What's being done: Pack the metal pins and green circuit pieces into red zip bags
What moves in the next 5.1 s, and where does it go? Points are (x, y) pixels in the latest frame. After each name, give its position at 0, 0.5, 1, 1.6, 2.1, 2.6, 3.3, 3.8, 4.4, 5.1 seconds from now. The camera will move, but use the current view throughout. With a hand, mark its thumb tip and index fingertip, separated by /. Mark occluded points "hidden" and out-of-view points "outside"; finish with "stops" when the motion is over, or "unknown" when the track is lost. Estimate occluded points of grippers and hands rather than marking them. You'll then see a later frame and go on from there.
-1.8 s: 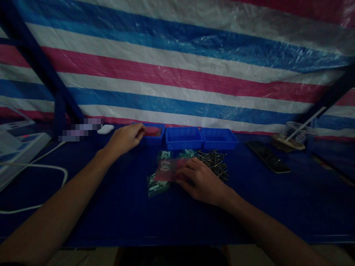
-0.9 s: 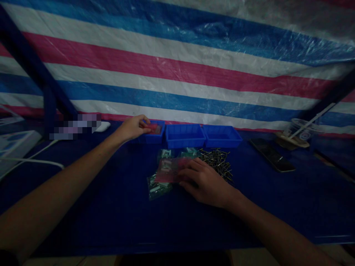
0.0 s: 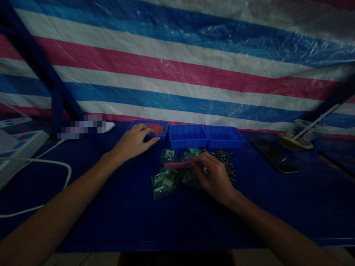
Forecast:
red zip bag: (180, 165) (190, 160) (188, 153) (201, 150) (187, 168) (182, 153) (143, 124) (146, 125) (148, 128) (148, 128)
left hand: (158, 138)/(155, 134) (184, 161)/(185, 157) (182, 161)/(184, 153) (185, 175)/(194, 169) (180, 158)/(181, 157) (186, 172)/(192, 168) (151, 125)/(138, 113) unknown
right hand: (194, 165)/(190, 167) (204, 151)/(202, 153) (196, 160)/(196, 162) (196, 163)/(193, 160) (198, 167)/(189, 159) (195, 166)/(186, 157) (194, 169)/(186, 158) (192, 172)/(185, 162) (190, 174)/(184, 164) (187, 178)/(182, 171)

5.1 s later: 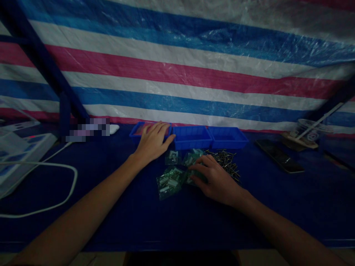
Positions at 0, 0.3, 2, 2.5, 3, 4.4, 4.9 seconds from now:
small green parts packet: (172, 157) (172, 157) (207, 147) (201, 153) (200, 154) (194, 136) (194, 136)
right hand: (192, 178)/(187, 171) (192, 177)/(188, 171) (212, 152)/(214, 138) (208, 160)/(208, 147) (209, 162)/(206, 164) (204, 144)/(205, 139) (209, 144)/(205, 139)

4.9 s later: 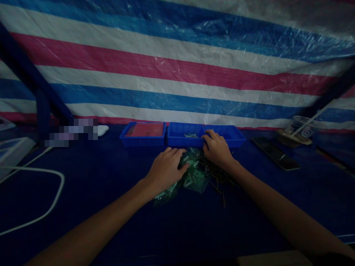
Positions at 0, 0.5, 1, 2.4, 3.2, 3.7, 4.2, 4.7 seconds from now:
small green parts packet: (192, 156) (190, 156) (193, 147) (189, 135) (189, 135) hidden hidden hidden
small green parts packet: hidden hidden hidden (182, 151) (190, 151) (191, 135) stops
left hand: (189, 165)/(186, 154) (186, 161)/(181, 158) (191, 164)/(194, 163) (174, 154)/(173, 153) (184, 154)/(188, 150) (186, 167)/(186, 163) (184, 157)/(183, 166) (183, 162)/(193, 159)
right hand: (205, 143)/(201, 138) (196, 157)/(193, 150) (197, 154)/(195, 155) (191, 154)/(190, 157) (194, 160)/(193, 153) (200, 136)/(198, 126) (193, 155)/(191, 155) (193, 149)/(190, 162)

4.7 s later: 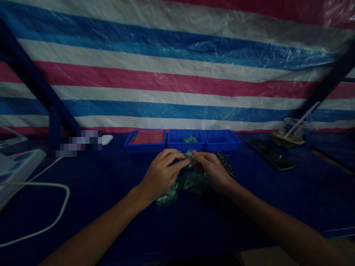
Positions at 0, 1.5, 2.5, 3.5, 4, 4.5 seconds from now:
small green parts packet: (189, 156) (189, 131) (188, 140) (188, 140) hidden hidden
small green parts packet: (168, 197) (161, 200) (177, 164) (185, 159) (184, 139) (184, 139)
small green parts packet: hidden (186, 180) (186, 180) (186, 180) (186, 180) (190, 163)
small green parts packet: hidden (162, 180) (162, 180) (162, 180) (162, 180) (171, 174)
left hand: (182, 165)/(191, 162) (164, 192)/(169, 174) (176, 164)/(175, 165) (179, 168)/(186, 166) (168, 172)/(166, 165) (176, 163)/(180, 160)
right hand: (191, 152)/(189, 165) (191, 136)/(188, 135) (191, 152)/(182, 163) (190, 155)/(190, 168) (193, 151)/(191, 141) (191, 167)/(186, 162)

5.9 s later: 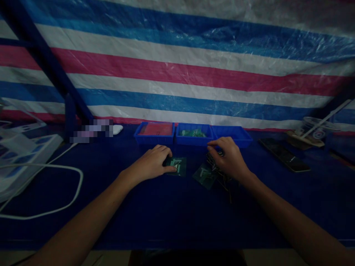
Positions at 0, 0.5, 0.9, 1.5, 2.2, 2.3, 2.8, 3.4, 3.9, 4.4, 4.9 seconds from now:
small green parts packet: (177, 166) (195, 156) (191, 152) (206, 119) (194, 133) (194, 133) (194, 133) (194, 133) hidden hidden hidden
small green parts packet: (205, 176) (205, 176) (205, 176) (207, 177) (199, 157) (199, 155) (194, 154) (230, 108) (187, 128) (191, 128) (194, 132)
left hand: (175, 168)/(172, 159) (193, 169)/(190, 165) (185, 152)/(187, 152) (206, 180)/(207, 163) (190, 163)/(197, 168) (194, 167)/(200, 168) (190, 155)/(191, 155) (194, 172)/(200, 164) (195, 171)/(198, 164) (192, 127)/(186, 125) (197, 124)/(190, 124)
right hand: (207, 148)/(205, 146) (198, 154)/(197, 161) (207, 161)/(196, 160) (216, 126)/(210, 124) (200, 154)/(199, 149) (202, 155)/(202, 150) (206, 163)/(197, 157) (230, 114)/(229, 110) (223, 143)/(219, 142) (218, 155)/(217, 151) (221, 151)/(218, 148)

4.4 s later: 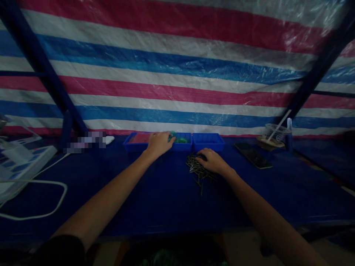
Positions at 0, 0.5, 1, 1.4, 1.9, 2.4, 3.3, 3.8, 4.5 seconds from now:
thin metal pin: hidden hidden hidden hidden hidden hidden (179, 165) (184, 157) (184, 153)
thin metal pin: hidden hidden hidden hidden (177, 165) (174, 167) (166, 176) (158, 183) (158, 183)
left hand: (173, 135)/(169, 134) (177, 133)/(173, 133) (185, 148)/(184, 141) (185, 170)/(189, 164) (174, 165)/(180, 165) (172, 161)/(173, 163) (174, 166)/(174, 166) (182, 159)/(184, 159) (180, 154)/(182, 154)
right hand: (196, 158)/(196, 155) (198, 155)/(197, 153) (188, 159)/(189, 153) (189, 163)/(190, 162) (188, 165)/(188, 164) (187, 166)/(187, 164) (186, 167)/(185, 163) (187, 159)/(184, 158) (189, 156)/(187, 156)

